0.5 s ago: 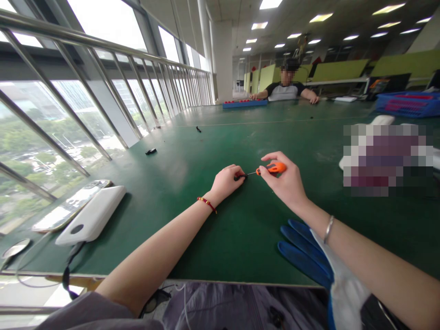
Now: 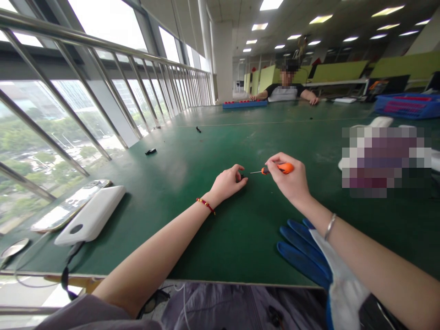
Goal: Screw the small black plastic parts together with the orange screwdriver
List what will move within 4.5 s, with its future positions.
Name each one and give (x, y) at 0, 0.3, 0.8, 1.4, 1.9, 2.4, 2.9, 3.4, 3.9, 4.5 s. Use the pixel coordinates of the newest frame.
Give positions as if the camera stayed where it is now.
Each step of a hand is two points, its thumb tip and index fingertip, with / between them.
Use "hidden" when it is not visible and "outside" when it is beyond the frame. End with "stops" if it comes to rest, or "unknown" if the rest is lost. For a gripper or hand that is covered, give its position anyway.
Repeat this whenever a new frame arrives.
right hand: (268, 163)/(267, 169) (270, 163)/(269, 171) (268, 164)/(268, 174) (267, 165)/(268, 175) (265, 166)/(267, 176) (263, 168)/(265, 175) stops

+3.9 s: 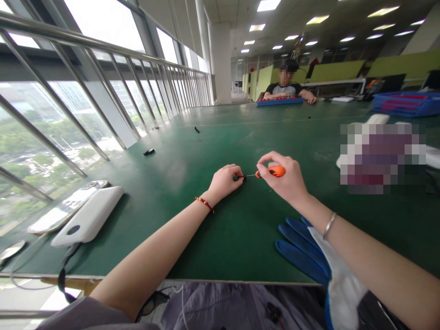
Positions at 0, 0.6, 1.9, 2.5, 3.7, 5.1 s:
right hand: (257, 167)/(260, 166) (258, 166)/(260, 168) (257, 166)/(261, 165) (258, 166)/(260, 172) (253, 176)/(253, 179) (257, 174)/(255, 177)

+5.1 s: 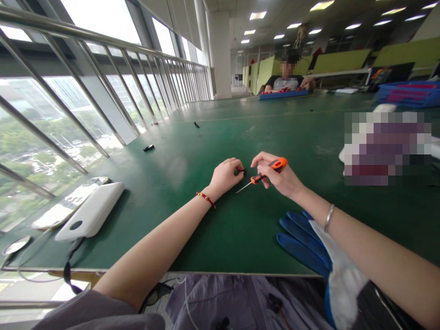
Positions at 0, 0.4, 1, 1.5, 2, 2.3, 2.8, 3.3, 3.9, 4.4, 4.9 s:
orange screwdriver: (270, 170) (268, 168) (265, 175) (265, 174) (264, 175) (263, 176) (262, 176) (268, 164) (264, 170) stops
right hand: (258, 167)/(256, 171) (253, 162)/(254, 170) (248, 178)/(247, 178) (249, 176)/(248, 176) (249, 177)/(248, 177) (248, 179)/(247, 178) (248, 180)/(247, 180) (256, 167)/(254, 163) (254, 174)/(249, 172) (254, 173)/(252, 172) (255, 174)/(252, 173)

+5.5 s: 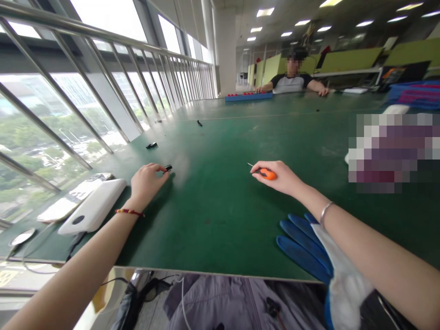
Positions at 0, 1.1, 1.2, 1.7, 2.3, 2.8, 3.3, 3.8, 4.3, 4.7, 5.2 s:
small black plastic part: (167, 169) (151, 172) (152, 172) (153, 172) (185, 176) (245, 178) (238, 172) stops
left hand: (169, 172)/(167, 173) (151, 172)/(148, 171) (151, 172)/(148, 172) (153, 173)/(149, 173) (186, 176)/(184, 177) (248, 181)/(246, 181) (240, 174)/(240, 174) stops
right hand: (255, 177)/(253, 176) (255, 179)/(251, 177) (255, 179)/(251, 177) (255, 180)/(250, 178) (252, 183)/(248, 181) (252, 180)/(249, 178) (253, 177)/(250, 177) (252, 181)/(249, 181) (251, 184)/(247, 183) stops

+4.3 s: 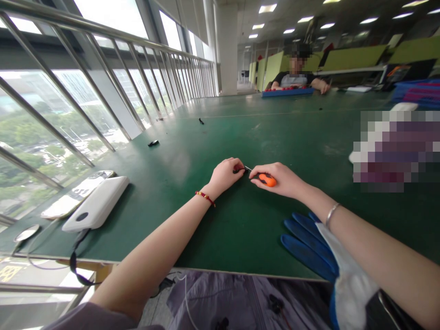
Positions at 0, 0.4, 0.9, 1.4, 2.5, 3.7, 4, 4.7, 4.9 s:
orange screwdriver: (264, 178) (264, 178) (264, 178) (265, 176) (278, 165) (279, 157) (280, 161) (279, 163) (278, 158)
right hand: (255, 182)/(251, 181) (254, 182)/(251, 181) (254, 183)/(251, 181) (255, 179)/(251, 176) (263, 162)/(266, 168) (268, 157)/(273, 150) (266, 155)/(270, 158) (266, 156)/(270, 153) (267, 156)/(270, 154)

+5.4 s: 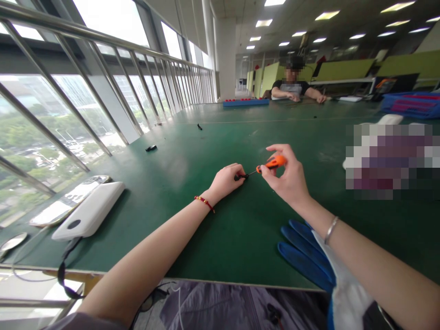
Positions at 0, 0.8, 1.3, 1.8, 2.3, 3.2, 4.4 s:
right hand: (262, 167)/(265, 155) (263, 166)/(268, 154) (262, 165)/(265, 164) (263, 165)/(265, 165) (263, 167)/(266, 156) (260, 168)/(264, 155) (261, 168)/(263, 161)

